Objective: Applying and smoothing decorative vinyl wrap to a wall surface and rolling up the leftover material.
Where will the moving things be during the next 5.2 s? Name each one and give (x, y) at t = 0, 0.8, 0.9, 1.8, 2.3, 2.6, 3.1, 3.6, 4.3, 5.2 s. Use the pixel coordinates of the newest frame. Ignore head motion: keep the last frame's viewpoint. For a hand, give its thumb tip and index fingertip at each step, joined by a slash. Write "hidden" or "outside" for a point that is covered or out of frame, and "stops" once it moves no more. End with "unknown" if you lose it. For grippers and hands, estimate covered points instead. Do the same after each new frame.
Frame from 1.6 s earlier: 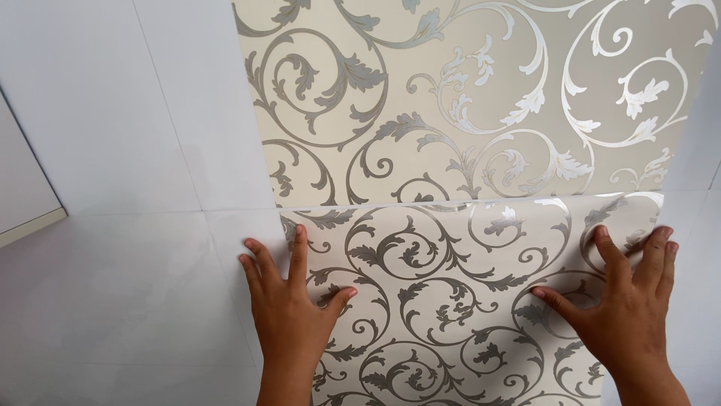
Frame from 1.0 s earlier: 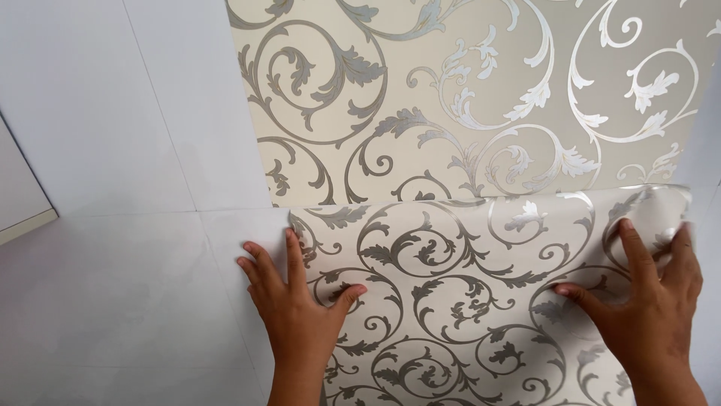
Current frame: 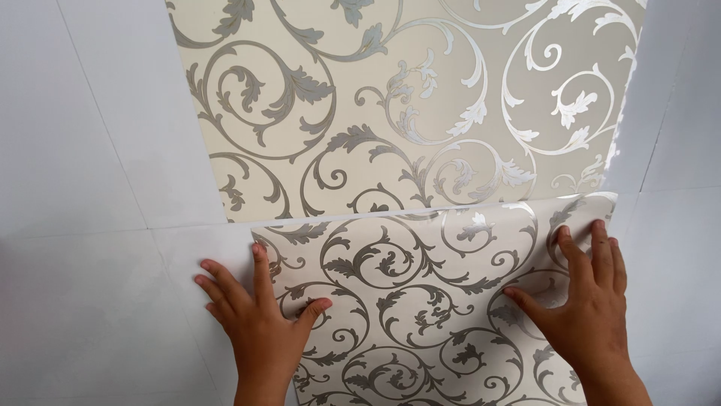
cream floral-patterned vinyl wrap sheet: (437, 310) (440, 330) (426, 342) outside outside outside outside outside stops
left hand: (332, 301)/(258, 246) (294, 313)/(289, 299) (282, 327)/(284, 321) (306, 392)/(282, 339) (296, 382)/(296, 362) (281, 390)/(284, 360) outside/(322, 358) outside outside outside
right hand: (507, 296)/(568, 235) (576, 293)/(581, 272) (561, 314)/(556, 313) (565, 383)/(563, 346) (584, 356)/(574, 359) (602, 356)/(566, 359) outside outside outside outside

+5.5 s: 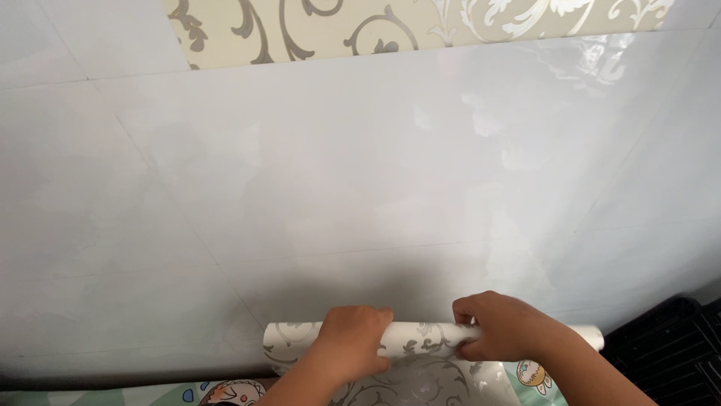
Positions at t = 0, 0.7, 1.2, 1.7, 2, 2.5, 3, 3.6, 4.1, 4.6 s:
cream floral-patterned vinyl wrap sheet: (426, 350) (421, 338) (431, 336) (437, 341) (437, 332) (441, 335) (430, 329) (426, 330) (435, 325) (423, 324)
left hand: (376, 361)/(374, 339) (364, 358)/(361, 329) (371, 347)/(360, 311) (379, 352)/(365, 318) (379, 352)/(363, 311) (388, 358)/(365, 313) (378, 343)/(362, 311) (375, 356)/(365, 315) (382, 354)/(376, 309) (371, 339)/(360, 320)
right hand: (465, 353)/(466, 332) (471, 349)/(468, 320) (476, 336)/(479, 312) (476, 340)/(471, 308) (473, 340)/(468, 304) (474, 340)/(469, 312) (470, 346)/(464, 302) (471, 342)/(465, 298) (478, 340)/(461, 290) (473, 337)/(463, 290)

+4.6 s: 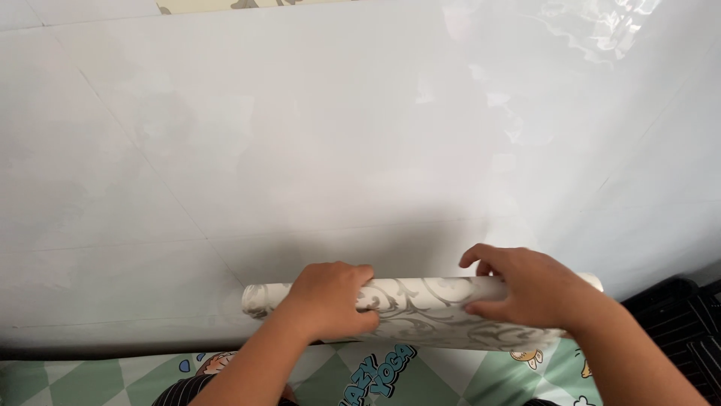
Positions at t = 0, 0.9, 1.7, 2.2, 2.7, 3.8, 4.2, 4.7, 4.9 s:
left hand: (367, 319)/(357, 300) (369, 316)/(357, 288) (376, 324)/(360, 291) (385, 323)/(361, 281) (379, 321)/(360, 292) (374, 323)/(360, 288) (376, 314)/(363, 277) (369, 312)/(355, 287) (373, 317)/(362, 281)
right hand: (471, 319)/(463, 272) (464, 320)/(456, 269) (466, 320)/(460, 279) (467, 311)/(465, 269) (473, 326)/(461, 266) (485, 321)/(469, 265) (483, 315)/(468, 263) (480, 322)/(474, 277) (480, 310)/(478, 275)

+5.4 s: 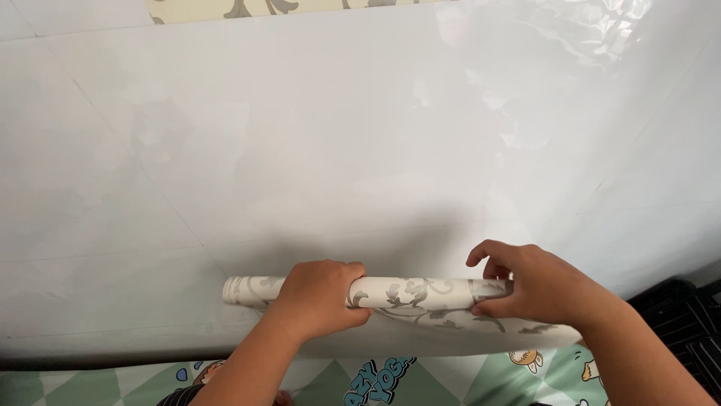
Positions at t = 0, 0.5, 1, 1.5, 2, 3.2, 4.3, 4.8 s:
cream floral-patterned vinyl wrap sheet: (410, 297) (410, 291) (416, 287) (420, 286) (414, 283) (421, 294) (416, 286) (407, 281)
left hand: (363, 314)/(352, 294) (361, 319)/(355, 299) (368, 311)/(353, 294) (363, 303)/(350, 289) (357, 298)/(346, 288) (363, 327)/(362, 307) (363, 304)/(364, 285) (368, 296)/(365, 280)
right hand: (479, 311)/(472, 271) (487, 312)/(476, 280) (481, 308)/(484, 277) (489, 304)/(491, 283) (491, 304)/(486, 280) (492, 295)/(491, 273) (479, 304)/(478, 278) (482, 295)/(478, 266)

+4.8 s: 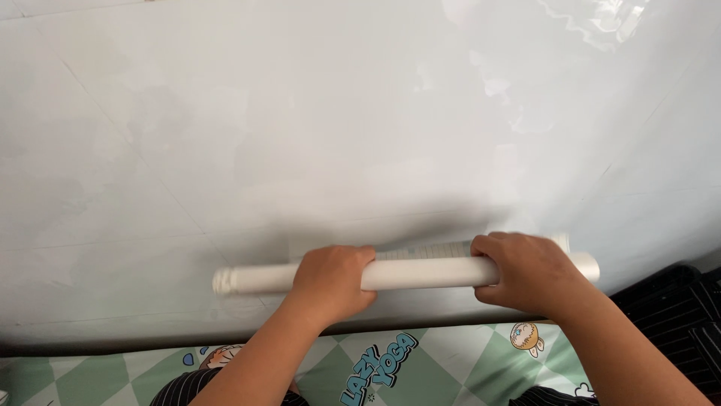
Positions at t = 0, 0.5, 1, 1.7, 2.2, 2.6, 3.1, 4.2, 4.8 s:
cream floral-patterned vinyl wrap sheet: (408, 274) (418, 281) (411, 285) (412, 289) (418, 285) (416, 292) (420, 284) (502, 241) (289, 180)
left hand: (368, 289)/(366, 274) (372, 297)/(369, 283) (364, 299)/(361, 288) (356, 302)/(356, 289) (362, 303)/(362, 291) (357, 316)/(363, 302) (361, 318)/(365, 297) (399, 314)/(399, 288) (355, 178)/(338, 170)
right hand: (484, 289)/(480, 260) (487, 296)/(481, 271) (492, 306)/(486, 284) (490, 315)/(482, 295) (496, 304)/(490, 286) (496, 301)/(492, 284) (491, 273)/(496, 256) (530, 227)/(618, 198) (523, 235)/(443, 227)

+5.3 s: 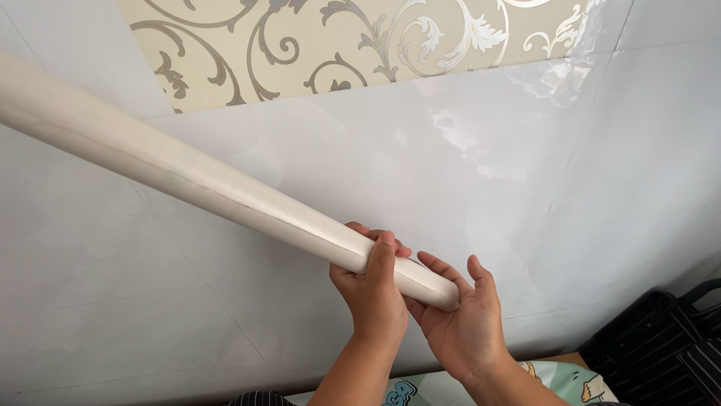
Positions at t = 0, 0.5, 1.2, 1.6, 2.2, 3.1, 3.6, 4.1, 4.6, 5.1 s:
cream floral-patterned vinyl wrap sheet: (299, 226) (476, 247) (483, 275) (461, 262) (431, 313) (427, 286) (484, 289) (501, 287) (498, 285) (497, 280)
left hand: (390, 240)/(373, 232) (441, 361)/(438, 346) (456, 380)/(449, 381) (455, 357)/(451, 341) (380, 368)/(383, 352) (412, 352)/(411, 333) (447, 384)/(440, 379) (444, 385)/(445, 386) (456, 381)/(456, 377) (478, 356)/(470, 359)
right hand: (475, 261)/(421, 254) (475, 308)/(425, 244) (455, 284)/(459, 285) (435, 261)/(436, 259) (576, 235)/(525, 202) (517, 253)/(499, 199) (497, 245)/(492, 247) (515, 240)/(510, 242) (527, 225)/(516, 222) (517, 202)/(515, 205)

